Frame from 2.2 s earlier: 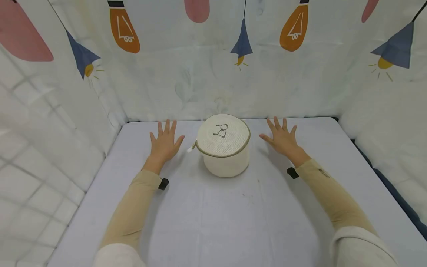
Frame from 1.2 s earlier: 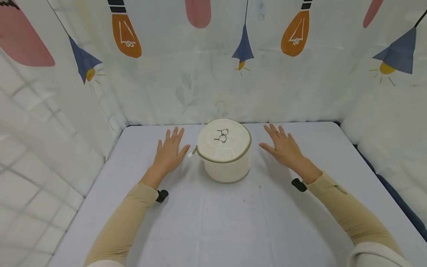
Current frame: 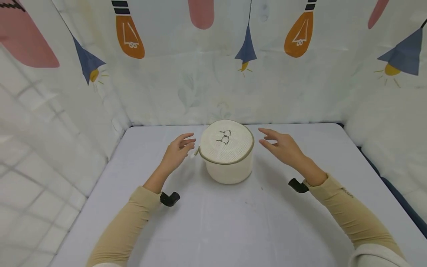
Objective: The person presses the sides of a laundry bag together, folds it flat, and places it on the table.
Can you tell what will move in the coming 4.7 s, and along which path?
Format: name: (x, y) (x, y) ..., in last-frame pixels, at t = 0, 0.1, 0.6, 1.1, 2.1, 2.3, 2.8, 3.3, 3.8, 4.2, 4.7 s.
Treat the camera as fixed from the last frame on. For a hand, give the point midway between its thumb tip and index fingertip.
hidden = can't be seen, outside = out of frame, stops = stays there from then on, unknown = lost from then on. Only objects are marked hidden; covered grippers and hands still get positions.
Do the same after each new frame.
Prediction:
left hand: (186, 138) (187, 138) (191, 140) (193, 138) (198, 140) (198, 140) (199, 142) (202, 145) (201, 147) (201, 148) (202, 151)
right hand: (254, 136) (253, 136) (246, 138) (245, 137) (247, 138) (247, 138) (247, 139) (248, 142) (246, 145) (245, 147) (245, 149)

